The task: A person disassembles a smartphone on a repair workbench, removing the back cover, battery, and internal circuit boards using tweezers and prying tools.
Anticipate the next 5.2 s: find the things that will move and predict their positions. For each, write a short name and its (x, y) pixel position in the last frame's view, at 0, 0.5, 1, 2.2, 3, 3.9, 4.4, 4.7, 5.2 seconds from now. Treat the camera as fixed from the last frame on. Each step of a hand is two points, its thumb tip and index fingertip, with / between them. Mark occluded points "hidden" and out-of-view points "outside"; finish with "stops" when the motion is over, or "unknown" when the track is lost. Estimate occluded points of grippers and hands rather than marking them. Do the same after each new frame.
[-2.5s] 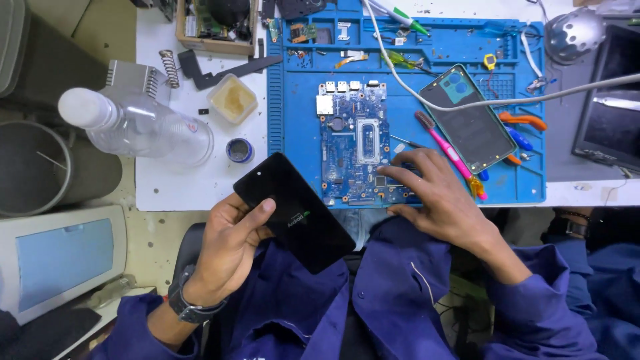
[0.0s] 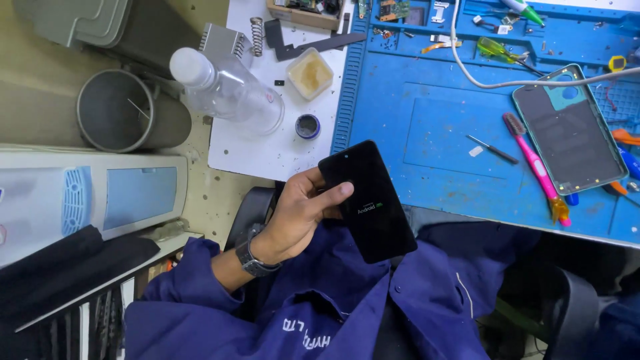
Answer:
black smartphone without back cover: (367, 202) (366, 202) (358, 217) (400, 134) (452, 113) (450, 119) (430, 142) (424, 154) (419, 157)
left hand: (349, 188)/(355, 174) (347, 188)/(350, 174) (339, 209)/(334, 205) (390, 130)/(387, 106) (431, 127)/(435, 104) (430, 129)/(437, 111) (426, 148)/(416, 131) (420, 164)/(408, 140) (420, 165)/(406, 143)

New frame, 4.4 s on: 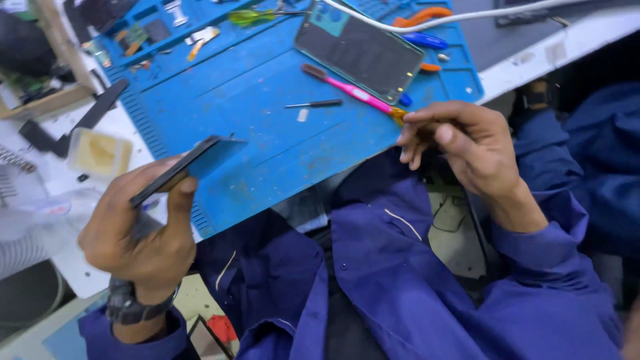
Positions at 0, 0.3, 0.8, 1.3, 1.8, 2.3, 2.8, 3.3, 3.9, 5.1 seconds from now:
black smartphone without back cover: (192, 166) (209, 174) (214, 177) (209, 171) (209, 173) (206, 179) (203, 160) (202, 154) (204, 152) (197, 160)
square camera module: hidden hidden hidden hidden hidden hidden (372, 208) (363, 211) (360, 241) (360, 230)
left hand: (191, 175)/(168, 167) (207, 188)/(181, 173) (217, 184)/(190, 173) (209, 179)/(178, 172) (204, 183)/(176, 182) (209, 186)/(189, 178) (193, 174)/(183, 182) (190, 163)/(180, 157) (200, 160)/(182, 155) (195, 171)/(176, 164)
right hand: (440, 133)/(410, 119) (507, 242)/(488, 224) (604, 212)/(584, 211) (600, 210)/(588, 218) (549, 189)/(526, 208) (413, 189)/(392, 197) (373, 217)/(360, 207) (367, 212)/(345, 192) (367, 248)/(354, 235) (366, 245)/(361, 224)

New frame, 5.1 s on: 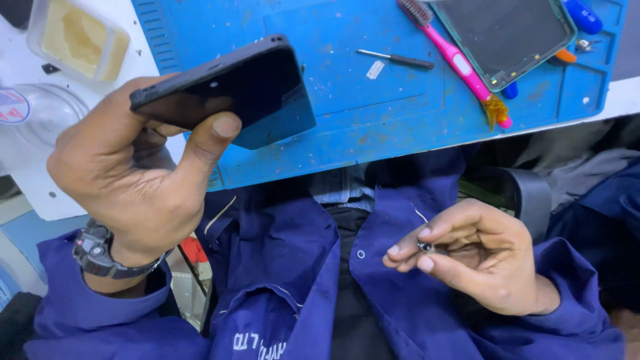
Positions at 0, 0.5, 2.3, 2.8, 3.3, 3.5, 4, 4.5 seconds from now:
black smartphone without back cover: (238, 95) (238, 112) (226, 99) (228, 109) (234, 108) (236, 105) (239, 98) (230, 121)
square camera module: (425, 246) hidden (348, 13) stops
left hand: (234, 114)/(204, 91) (226, 130)/(195, 96) (202, 97)/(192, 61) (206, 109)/(195, 73) (210, 109)/(199, 86) (211, 106)/(199, 93) (214, 97)/(198, 96) (210, 124)/(202, 88)
right hand: (424, 264)/(427, 239) (480, 150)/(494, 132) unknown

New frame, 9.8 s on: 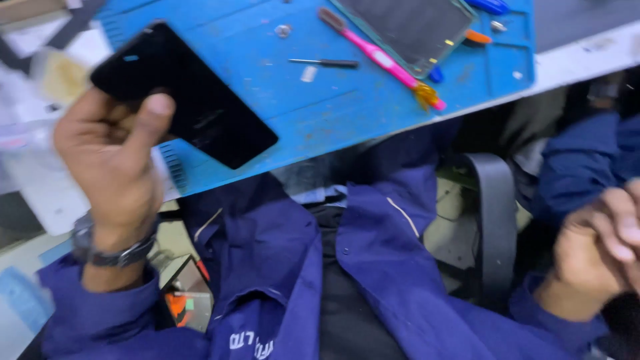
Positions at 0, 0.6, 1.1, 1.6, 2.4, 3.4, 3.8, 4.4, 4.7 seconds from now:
black smartphone without back cover: (185, 95) (193, 101) (245, 127) (245, 132) (248, 106) (253, 120) (258, 122) (261, 122) (271, 120)
left hand: (164, 98)/(145, 80) (175, 102)/(158, 100) (168, 134)/(156, 110) (154, 138)/(124, 116) (168, 113)/(151, 89) (220, 153)/(220, 131) (230, 170)/(231, 138) (237, 164)/(243, 141) (237, 162)/(249, 133)

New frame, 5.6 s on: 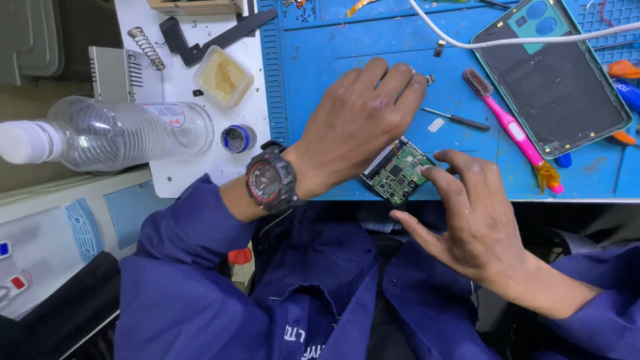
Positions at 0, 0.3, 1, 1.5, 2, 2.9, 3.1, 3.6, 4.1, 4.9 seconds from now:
small camera module with silver connector: hidden hidden (418, 140) (407, 124) (401, 126) (404, 132) stops
left hand: (404, 91)/(410, 87) (403, 73)/(411, 82) (405, 126)/(421, 131) (394, 112)/(412, 120) (393, 118)/(402, 126) (398, 129)/(405, 130) (397, 128)/(406, 130) stops
right hand: (394, 213)/(427, 170) (427, 207)/(455, 171) (421, 159)/(429, 130) (421, 158)/(420, 139) (412, 164)/(419, 148) (424, 179)/(425, 158) (421, 179)/(425, 159) (423, 177)/(427, 159) (423, 177)/(427, 157) (428, 171)/(427, 152)

